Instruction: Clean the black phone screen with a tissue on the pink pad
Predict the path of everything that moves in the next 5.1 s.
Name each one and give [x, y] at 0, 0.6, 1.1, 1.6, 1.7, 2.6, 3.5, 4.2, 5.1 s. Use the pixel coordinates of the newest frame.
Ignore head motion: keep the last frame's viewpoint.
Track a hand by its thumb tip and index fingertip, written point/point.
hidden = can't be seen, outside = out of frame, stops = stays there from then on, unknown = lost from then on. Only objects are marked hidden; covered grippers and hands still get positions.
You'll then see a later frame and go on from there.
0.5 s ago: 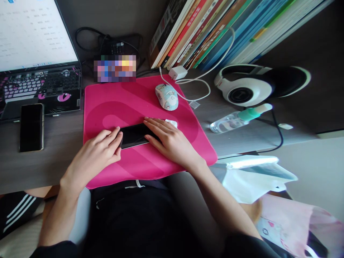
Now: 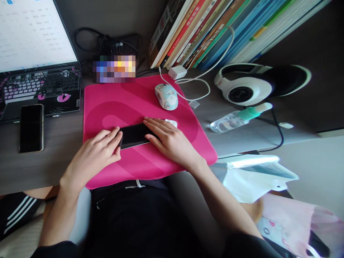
left hand: [116, 147]/[122, 133] [119, 148]/[123, 132] [122, 152]/[119, 129] [120, 149]/[116, 130] [120, 148]/[116, 129] [120, 147]/[116, 127] [120, 149]/[116, 127] [121, 147]/[119, 126] [122, 148]/[118, 129]
right hand: [146, 137]/[141, 122] [149, 141]/[147, 118] [150, 141]/[147, 117] [152, 140]/[147, 117] [152, 141]/[147, 116] [152, 141]/[147, 117] stops

